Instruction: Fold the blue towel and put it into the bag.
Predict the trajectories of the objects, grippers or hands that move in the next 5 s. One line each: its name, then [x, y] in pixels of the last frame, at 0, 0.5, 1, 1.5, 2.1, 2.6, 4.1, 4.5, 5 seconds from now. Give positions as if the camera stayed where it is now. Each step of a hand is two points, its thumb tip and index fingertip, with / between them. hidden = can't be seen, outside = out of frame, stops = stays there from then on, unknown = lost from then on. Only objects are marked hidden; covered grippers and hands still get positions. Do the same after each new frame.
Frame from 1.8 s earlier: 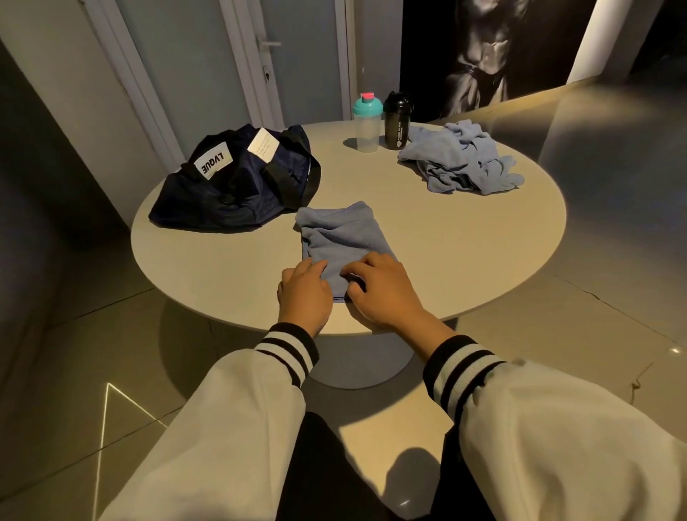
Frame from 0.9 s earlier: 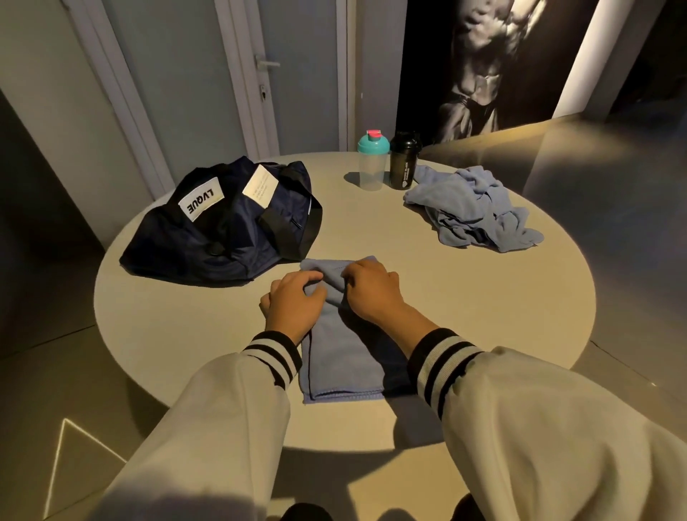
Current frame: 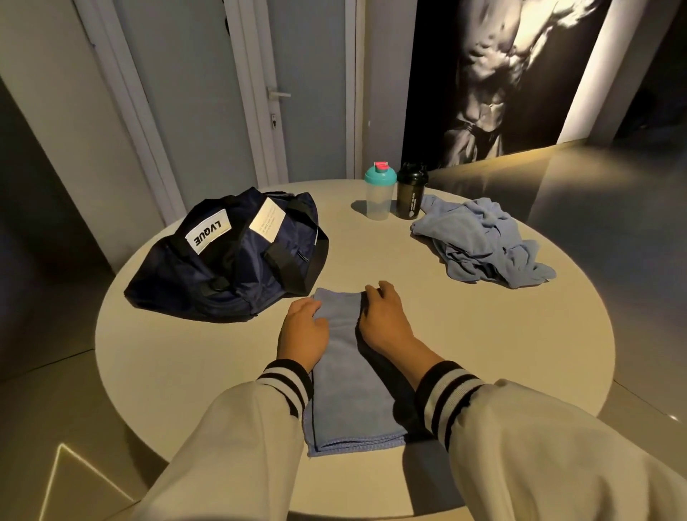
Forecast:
blue towel: [351, 367] [350, 370] [363, 371] [364, 366] [368, 362] [363, 366] [363, 380] [364, 376] [365, 372]
left hand: [320, 317]/[318, 300] [312, 320]/[317, 298] [366, 310]/[374, 303] [374, 291]/[370, 307] [364, 272]/[361, 280] [366, 291]/[375, 284] [374, 311]/[373, 297] [373, 314]/[375, 291] [372, 309]/[372, 290]
right hand: [360, 308]/[370, 288] [361, 310]/[363, 303] [394, 306]/[379, 307] [386, 297]/[376, 295] [373, 304]/[382, 292] [380, 304]/[385, 292] [388, 312]/[383, 304] [384, 308]/[380, 292] [389, 311]/[396, 298]

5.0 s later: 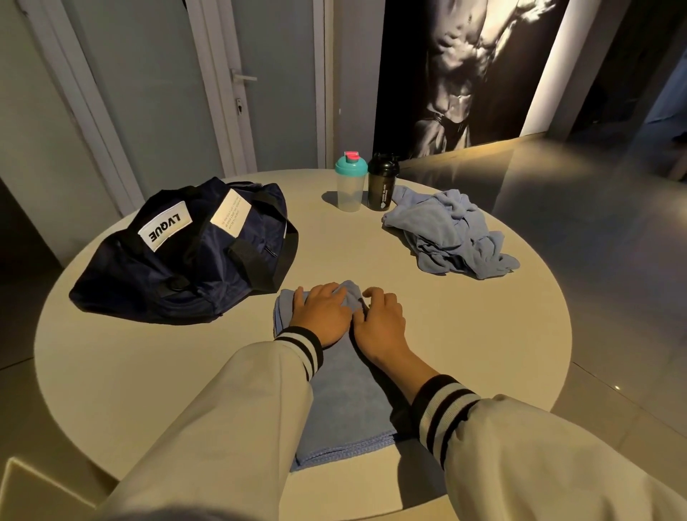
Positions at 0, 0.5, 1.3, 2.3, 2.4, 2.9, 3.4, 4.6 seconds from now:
blue towel: [337, 368] [344, 370] [347, 371] [342, 375] [341, 372] [335, 383] [340, 395] [347, 352]
left hand: [343, 304]/[344, 285] [349, 303]/[367, 288] [355, 296]/[367, 297] [343, 325]/[345, 314] [337, 338]/[337, 320] [308, 397]/[316, 380] [346, 467]/[337, 443] [323, 339]/[306, 325]
right hand: [361, 306]/[367, 292] [359, 317]/[367, 314] [364, 321]/[369, 313] [360, 346]/[359, 333] [362, 352]/[359, 334] [354, 410]/[359, 404] [365, 439]/[361, 430] [378, 344]/[397, 323]

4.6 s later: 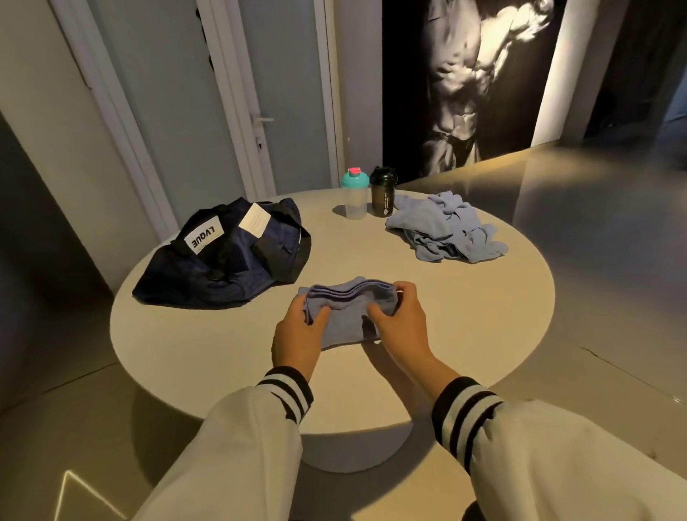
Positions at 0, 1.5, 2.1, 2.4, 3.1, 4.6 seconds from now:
blue towel: [349, 314] [335, 303] [343, 303] [343, 305] [342, 316] [348, 314]
left hand: [328, 303]/[316, 297] [315, 312]/[307, 296] [338, 314]/[341, 297] [332, 315]/[333, 297] [330, 317]/[332, 301] [350, 319]/[357, 298]
right hand: [373, 305]/[388, 288] [365, 312]/[361, 297] [362, 321]/[361, 318] [357, 327]/[360, 313] [359, 321]/[361, 312] [364, 326]/[361, 302]

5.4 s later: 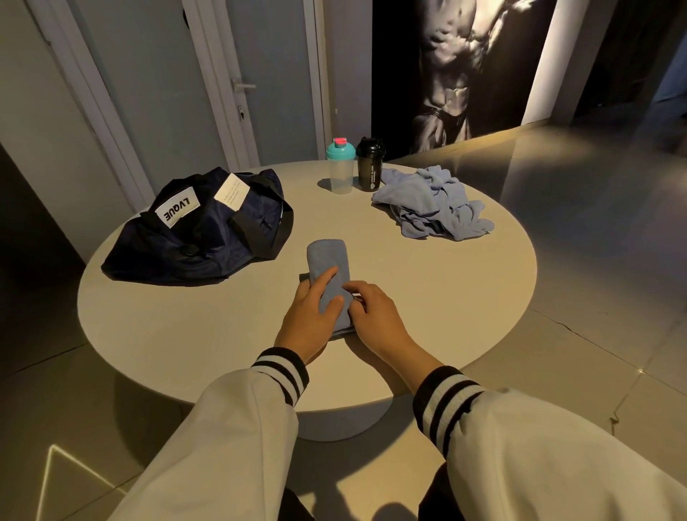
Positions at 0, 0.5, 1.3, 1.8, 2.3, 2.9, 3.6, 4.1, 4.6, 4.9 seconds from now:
blue towel: [332, 285] [318, 272] [185, 173] [211, 197] [229, 200] [228, 186] [233, 182] [238, 187] [252, 186] [248, 178]
navy duffel bag: [200, 230] [200, 230] [200, 230] [201, 219] [212, 229] [210, 227] [210, 225] [207, 228] [212, 237] [214, 244]
left hand: [335, 291]/[333, 265] [320, 282]/[320, 253] [181, 172]/[182, 168] [213, 196]/[221, 195] [231, 205]/[237, 200] [226, 194]/[224, 181] [252, 195]/[231, 198] [257, 176]/[237, 203] [259, 191]/[256, 193] [259, 200]/[256, 193]
right hand: [353, 298]/[344, 286] [330, 276]/[323, 258] [228, 164]/[229, 161] [250, 198]/[247, 192] [244, 200]/[257, 191] [259, 196]/[261, 185] [259, 185]/[256, 182] [264, 186]/[261, 177] [268, 190]/[269, 179] [264, 189]/[267, 181]

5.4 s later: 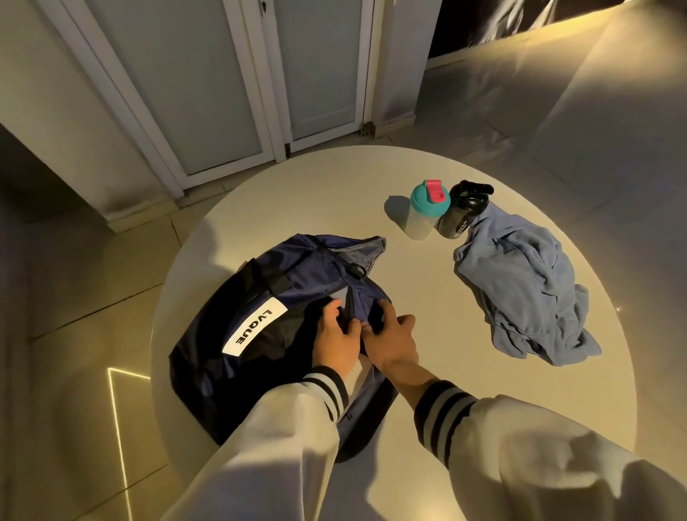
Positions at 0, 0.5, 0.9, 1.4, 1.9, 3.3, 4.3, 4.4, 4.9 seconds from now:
blue towel: [520, 281] [520, 281] [523, 277] [533, 280] [514, 303] [479, 443] [466, 448] [468, 450] [475, 417]
left hand: [354, 319]/[339, 301] [406, 328]/[413, 310] [494, 355]/[493, 333] [536, 344]/[524, 337] [461, 380]/[455, 386] outside outside/[323, 517] outside [365, 492]/[349, 458]
right hand: [364, 321]/[379, 302] [431, 329]/[426, 317] [529, 353]/[524, 337] [562, 352]/[544, 334] [551, 387]/[537, 372] outside outside outside outside/[388, 483]

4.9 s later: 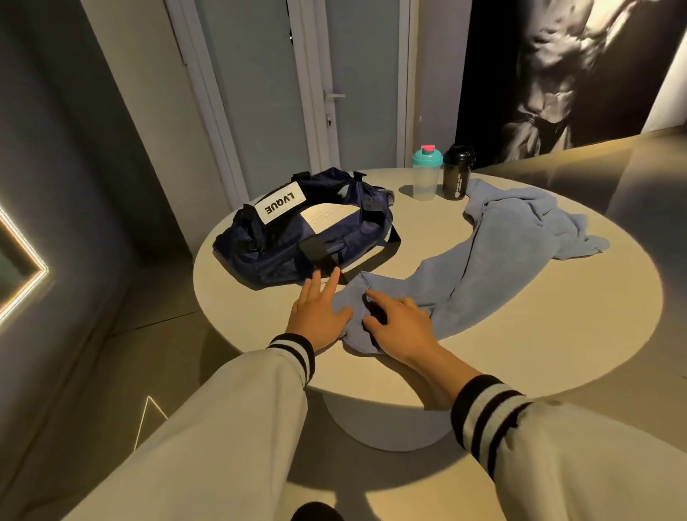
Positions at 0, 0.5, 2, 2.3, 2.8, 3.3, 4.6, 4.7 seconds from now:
blue towel: [467, 281] [450, 269] [444, 289] [429, 288] [410, 286] [404, 286] [400, 292] [398, 291]
left hand: [348, 306]/[335, 267] [316, 275]/[300, 260] [296, 309]/[307, 300] [345, 324]/[352, 321] [293, 334]/[304, 317] [341, 323]/[350, 330] [379, 327]/[385, 314] [381, 324]/[384, 318]
right hand: [363, 311]/[367, 286] [339, 288]/[339, 275] [375, 343]/[371, 329] [376, 340]/[382, 332] [391, 340]/[388, 333] [392, 331]/[391, 312] [393, 326]/[393, 307] [392, 326]/[393, 315]

